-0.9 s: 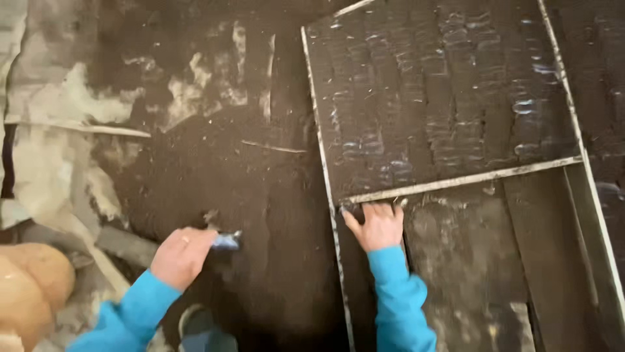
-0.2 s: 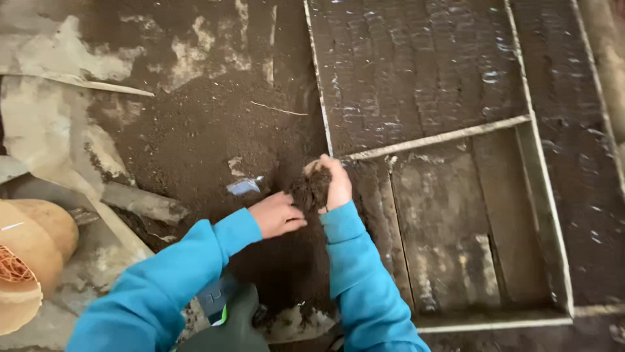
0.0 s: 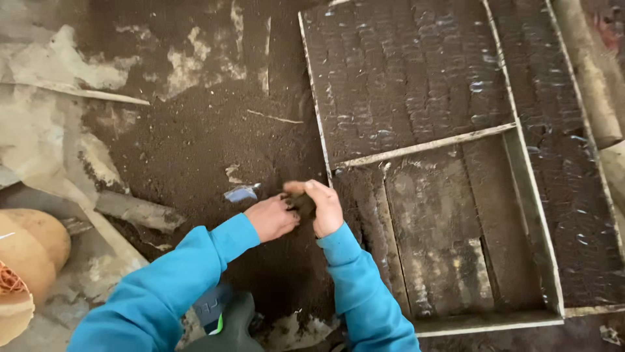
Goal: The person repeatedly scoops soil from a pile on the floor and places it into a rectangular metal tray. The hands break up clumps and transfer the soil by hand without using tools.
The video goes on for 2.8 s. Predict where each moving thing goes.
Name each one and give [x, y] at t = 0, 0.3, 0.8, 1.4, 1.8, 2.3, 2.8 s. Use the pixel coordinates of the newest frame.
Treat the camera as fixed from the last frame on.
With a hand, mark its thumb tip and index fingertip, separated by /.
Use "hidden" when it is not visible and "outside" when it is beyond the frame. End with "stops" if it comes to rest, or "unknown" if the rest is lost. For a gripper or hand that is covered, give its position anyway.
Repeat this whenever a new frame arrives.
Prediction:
small soil-packed plug: [301, 204] [279, 210] [288, 216] [284, 246] [285, 244] [280, 237] [292, 219]
left hand: [300, 223]/[292, 222] [288, 227]/[283, 226] [294, 226]/[290, 224] [297, 265]/[288, 238] [294, 261]/[285, 246] [288, 251]/[290, 234] [300, 231]/[301, 219]
right hand: [306, 183]/[290, 185] [293, 179]/[289, 178] [306, 225]/[306, 192] [311, 228]/[314, 219] [298, 216]/[295, 211] [381, 171]/[382, 161] [364, 163]/[362, 168]

